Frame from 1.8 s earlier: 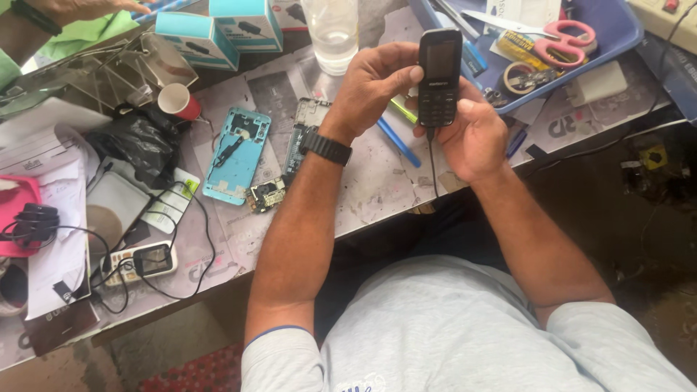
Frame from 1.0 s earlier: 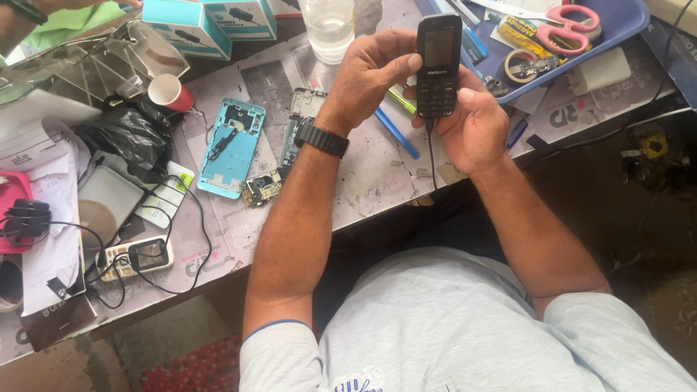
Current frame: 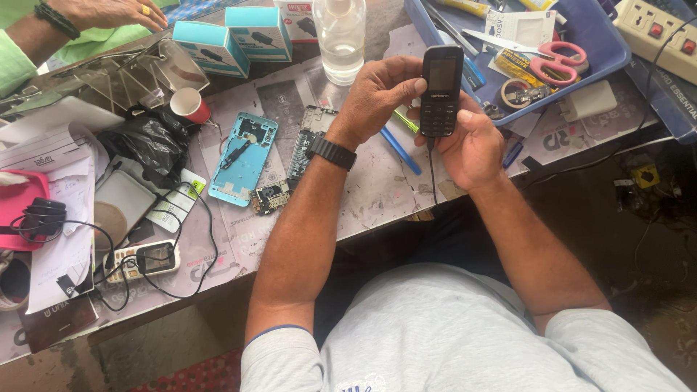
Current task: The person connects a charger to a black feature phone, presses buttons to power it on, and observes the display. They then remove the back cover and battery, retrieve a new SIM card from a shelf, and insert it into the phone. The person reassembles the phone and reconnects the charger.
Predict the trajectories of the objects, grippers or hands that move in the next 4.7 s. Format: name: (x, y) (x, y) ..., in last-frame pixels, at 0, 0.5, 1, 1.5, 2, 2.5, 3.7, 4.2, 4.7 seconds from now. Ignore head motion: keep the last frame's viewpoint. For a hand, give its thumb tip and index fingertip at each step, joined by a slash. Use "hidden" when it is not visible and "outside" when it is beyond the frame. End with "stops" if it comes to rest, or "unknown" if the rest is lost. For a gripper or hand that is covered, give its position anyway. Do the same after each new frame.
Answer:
left hand: (423, 85)/(431, 70) (425, 87)/(433, 70) (429, 113)/(437, 67) (433, 101)/(433, 52) (421, 101)/(437, 72) stops

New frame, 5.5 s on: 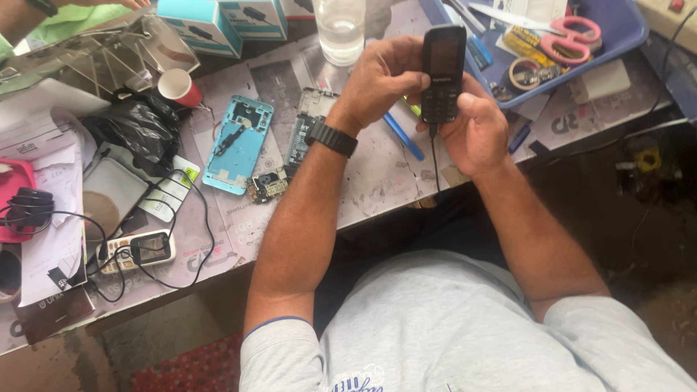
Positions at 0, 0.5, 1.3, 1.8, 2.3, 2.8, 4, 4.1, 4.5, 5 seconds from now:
right hand: (464, 99)/(432, 71) (494, 83)/(433, 75) (478, 98)/(434, 80) (477, 96)/(433, 77) (477, 96)/(433, 77) (476, 95)/(433, 75) (474, 97)/(433, 75) (474, 96)/(433, 75) (474, 96)/(433, 73) (468, 99)/(433, 73)

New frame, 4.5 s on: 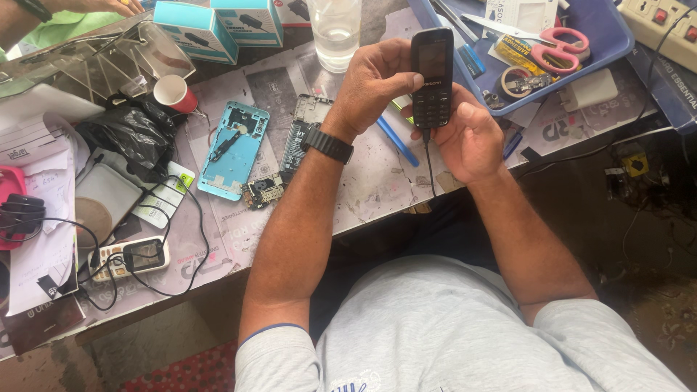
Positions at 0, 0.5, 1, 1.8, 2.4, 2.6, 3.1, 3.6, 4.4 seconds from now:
black feature phone: (432, 78) (432, 77) (434, 85) (436, 90) (436, 88) (436, 89) (436, 86) (437, 88) (398, 81)
black charger cable: (428, 156) (428, 156) (428, 161) (424, 162) (425, 160) (424, 161) (424, 160) (424, 160) (401, 169)
right hand: (465, 107)/(425, 86) (459, 111)/(425, 85) (454, 116)/(427, 94) (448, 112)/(428, 100) (448, 110)/(429, 99) (449, 111)/(429, 100) (448, 108)/(427, 98) (448, 110)/(428, 97) (414, 142)/(420, 118)

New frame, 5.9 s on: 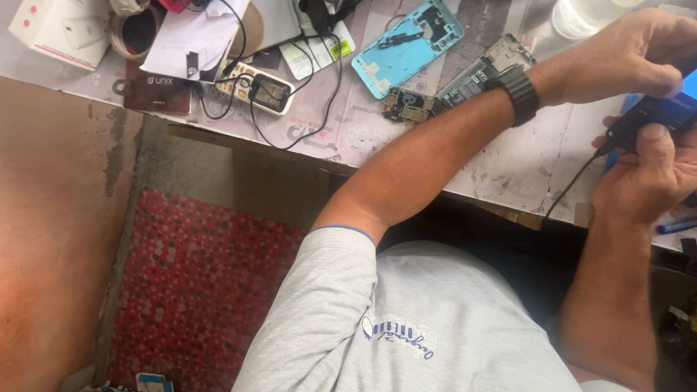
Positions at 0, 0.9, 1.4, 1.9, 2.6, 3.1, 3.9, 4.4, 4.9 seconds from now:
left hand: (684, 82)/outside (645, 104)/(683, 83) (637, 112)/(681, 74) (626, 112)/(682, 65) (628, 116)/outside stops
right hand: (647, 131)/(653, 112) (651, 136)/(661, 107) (628, 140)/(647, 107) (633, 144)/(643, 108) stops

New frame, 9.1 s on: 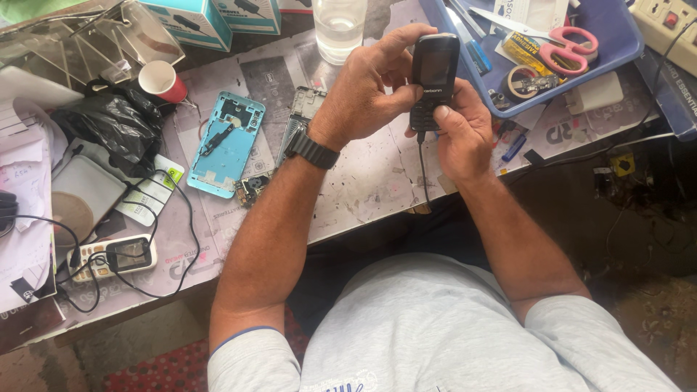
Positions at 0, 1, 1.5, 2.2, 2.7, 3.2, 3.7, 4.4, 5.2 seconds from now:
black feature phone: (433, 83) (420, 89) (403, 76) (413, 60) (418, 68) (417, 68) (417, 69) (418, 70) (394, 53)
black charger cable: (421, 162) (422, 173) (439, 157) (454, 126) (453, 131) (452, 131) (449, 131) (449, 131) hidden
left hand: (420, 91)/(434, 30) (418, 99)/(423, 46) (398, 63)/(389, 40) (407, 61)/outside (409, 67)/(405, 12) (408, 67)/(406, 13) (408, 68)/(405, 15) (409, 67)/(407, 16) (365, 39)/(360, 7)
right hand: (443, 109)/(431, 84) (431, 117)/(423, 85) (472, 105)/(468, 75) (436, 116)/(453, 106) (439, 124)/(455, 119) (440, 123)/(455, 120) (438, 123)/(452, 122) (441, 123)/(452, 126) (419, 58)/(412, 55)

